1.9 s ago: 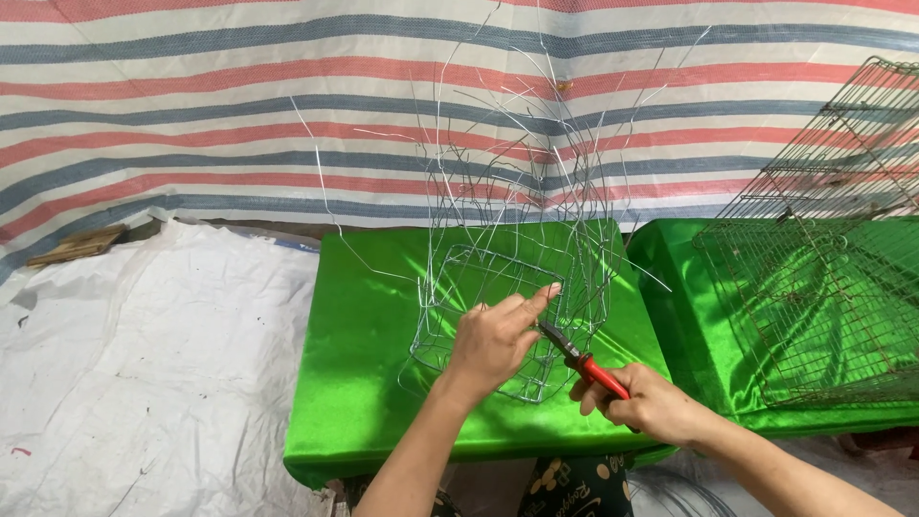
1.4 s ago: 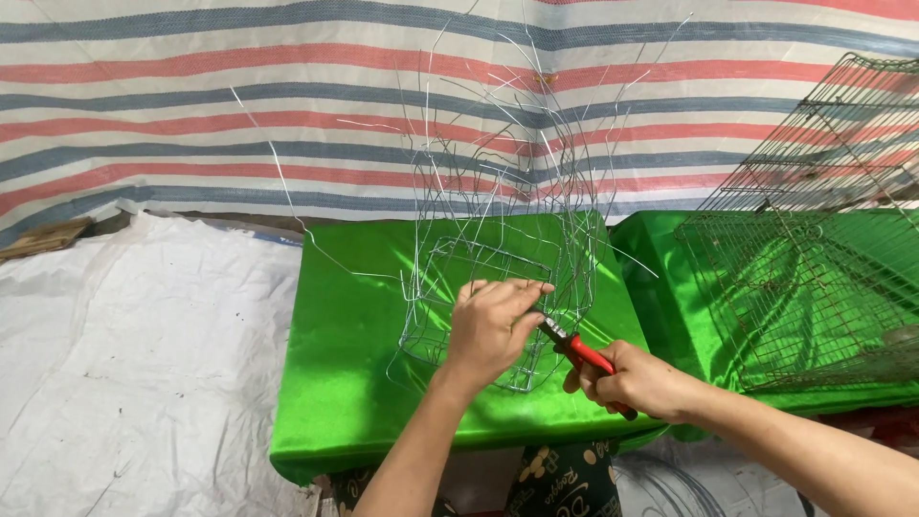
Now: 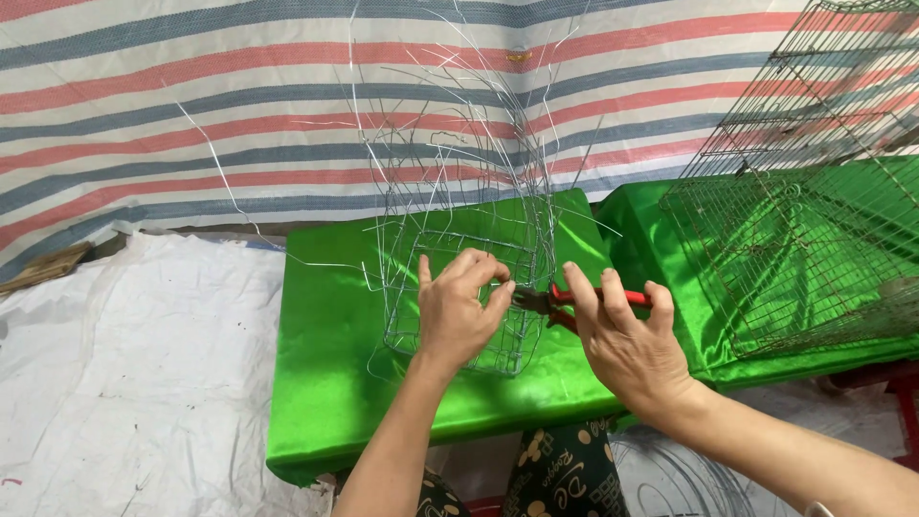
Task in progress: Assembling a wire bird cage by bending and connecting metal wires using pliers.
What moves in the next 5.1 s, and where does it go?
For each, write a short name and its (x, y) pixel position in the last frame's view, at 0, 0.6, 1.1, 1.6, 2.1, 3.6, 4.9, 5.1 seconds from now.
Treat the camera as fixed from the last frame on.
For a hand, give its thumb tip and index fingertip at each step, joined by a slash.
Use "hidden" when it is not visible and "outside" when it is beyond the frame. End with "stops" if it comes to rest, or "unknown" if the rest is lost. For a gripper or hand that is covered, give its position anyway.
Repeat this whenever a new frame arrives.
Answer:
red-handled pliers: (572, 306) (559, 291) (557, 293) (556, 300) (600, 354) (573, 360) stops
left hand: (511, 284)/(506, 279) (497, 278)/(500, 283) (495, 263)/(500, 262) (496, 257)/(495, 243) (505, 271)/(506, 248) (497, 290)/(496, 300) (503, 287)/(503, 290) (503, 282)/(503, 293)
right hand: (585, 311)/(577, 281) (583, 288)/(562, 271) (584, 296)/(580, 290) (570, 310)/(579, 287) (609, 388)/(608, 364) (498, 273)/(511, 278) (507, 259)/(522, 281) (509, 258)/(516, 285)

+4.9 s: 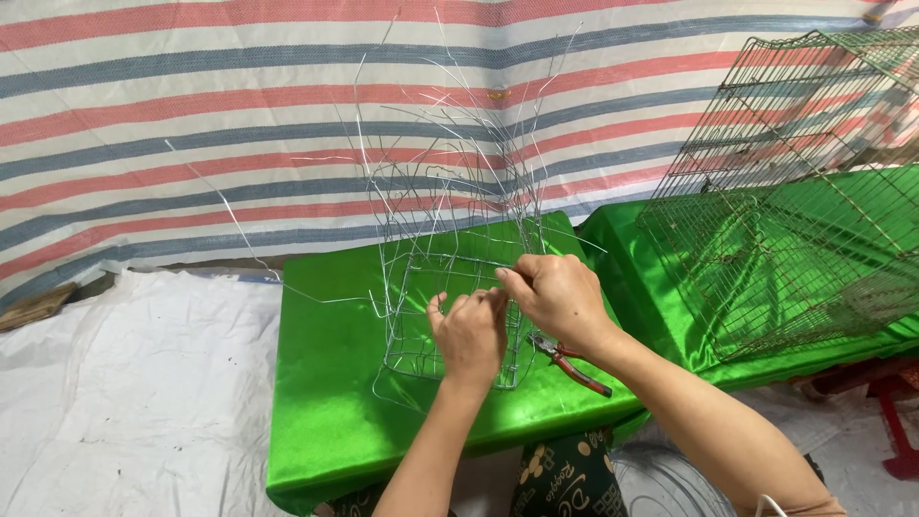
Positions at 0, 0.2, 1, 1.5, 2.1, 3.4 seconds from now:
right hand: (502, 270)/(516, 291) (504, 270)/(511, 295) (512, 282)/(523, 291) (504, 283)/(516, 290) (505, 283)/(506, 282) (496, 285)/(497, 261)

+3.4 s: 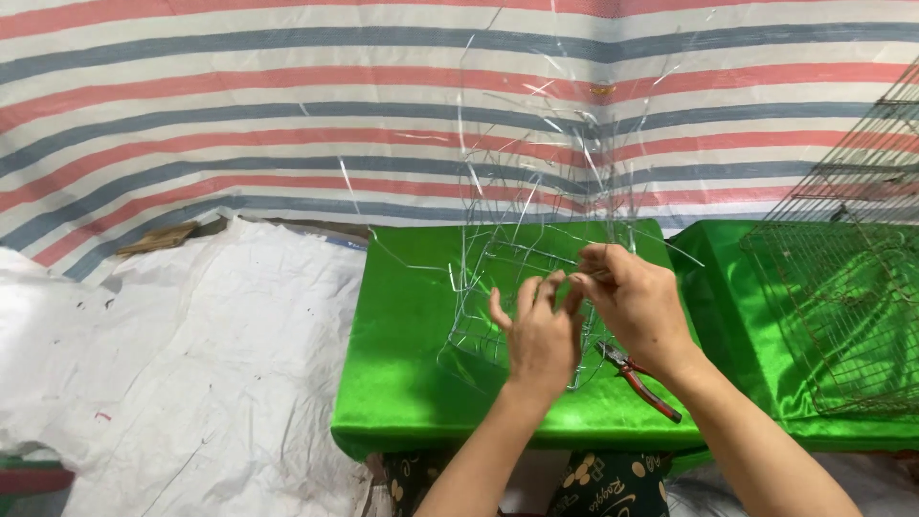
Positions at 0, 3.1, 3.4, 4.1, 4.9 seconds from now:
unfinished silver wire cage frame: (538, 258) (538, 277) (538, 277) (527, 267) (519, 272)
right hand: (579, 279)/(584, 254) (605, 381)/(599, 364) (624, 400)/(616, 383) (615, 387)/(614, 371) (603, 362)/(605, 352)

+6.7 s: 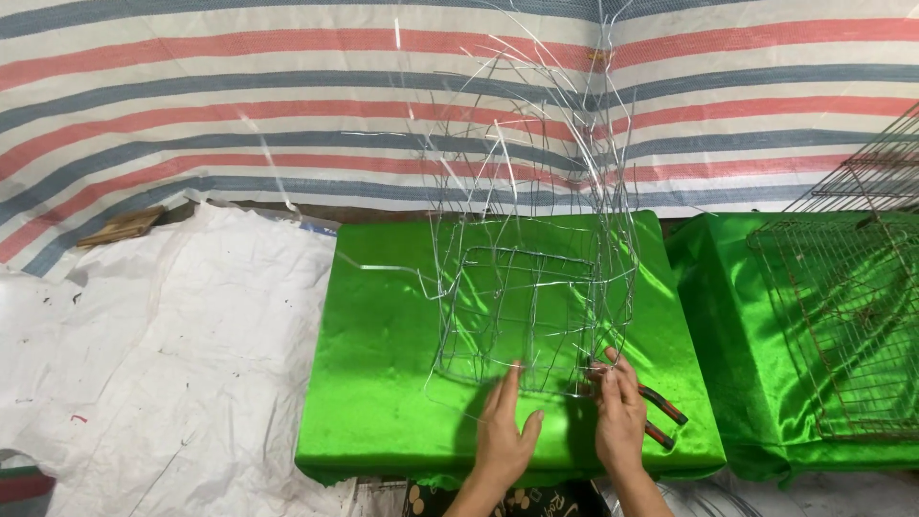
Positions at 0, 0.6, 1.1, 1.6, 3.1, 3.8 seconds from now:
unfinished silver wire cage frame: (531, 276) (532, 283) (539, 267) (534, 267) (531, 283) (501, 276)
left hand: (542, 414)/(513, 360) (480, 399)/(458, 373) (485, 373)/(476, 356) (486, 373)/(487, 362) (512, 381)/(476, 364) (482, 365)/(465, 354)
right hand: (609, 372)/(591, 367) (592, 400)/(592, 379) (554, 393)/(538, 380) (555, 373)/(545, 371) (571, 413)/(593, 389) (572, 399)/(573, 375)

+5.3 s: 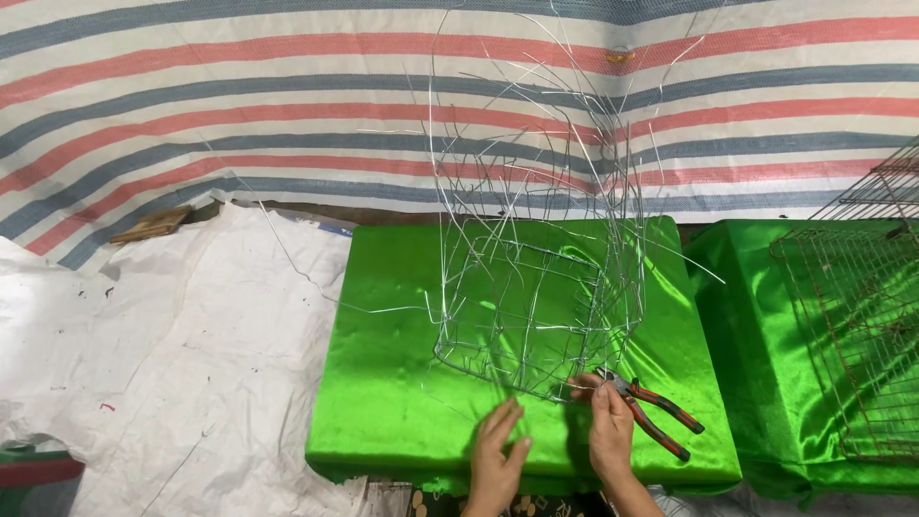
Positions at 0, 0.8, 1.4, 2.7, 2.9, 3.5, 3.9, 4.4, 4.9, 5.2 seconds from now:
unfinished silver wire cage frame: (534, 280) (537, 280) (534, 263) (525, 273) (521, 270) (523, 269) (523, 269) (522, 270) (514, 270) (520, 276)
left hand: (529, 438)/(521, 404) (453, 341)/(457, 336) (456, 293)/(459, 278) (439, 351)/(439, 338) (434, 348)/(440, 338) (435, 350)/(438, 341) (436, 351)/(439, 341) (435, 352)/(438, 343) (424, 351)/(432, 341) (410, 362)/(392, 341)
right hand: (599, 387)/(581, 376) (592, 394)/(575, 383) (623, 359)/(618, 340) (596, 376)/(595, 356) (586, 378)/(585, 359) (586, 377)/(584, 359) (586, 377)/(583, 360) (585, 377)/(583, 359) (574, 387)/(569, 368) (579, 398)/(584, 372)

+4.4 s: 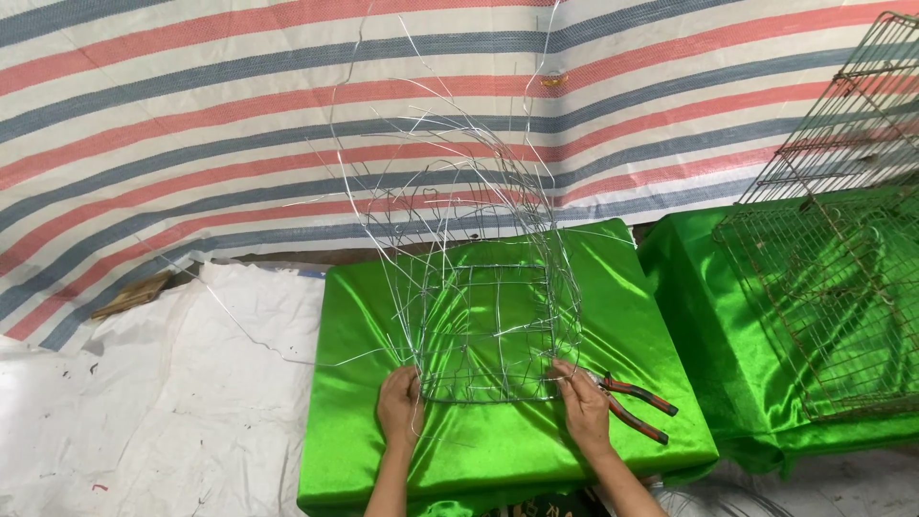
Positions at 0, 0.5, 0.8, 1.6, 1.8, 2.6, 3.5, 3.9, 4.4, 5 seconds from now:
unfinished silver wire cage frame: (488, 287) (481, 288) (486, 293) (496, 291) (491, 285) (462, 281) (445, 297) (452, 297) stops
left hand: (417, 378)/(419, 369) (406, 378)/(413, 368) (389, 390)/(370, 372) (574, 331)/(585, 312) (558, 312)/(569, 294) (504, 294)/(515, 286) (490, 312)/(498, 300) (503, 334)/(514, 323) (477, 401)/(474, 392) (479, 377)/(459, 372)
right hand: (560, 381)/(556, 364) (550, 391)/(544, 373) (557, 402)/(558, 376) (581, 306)/(582, 300) (564, 303)/(566, 302) (514, 283)/(528, 285) (537, 352)/(539, 346) (528, 370)/(538, 374) (534, 382)/(545, 376) (524, 384)/(520, 369)

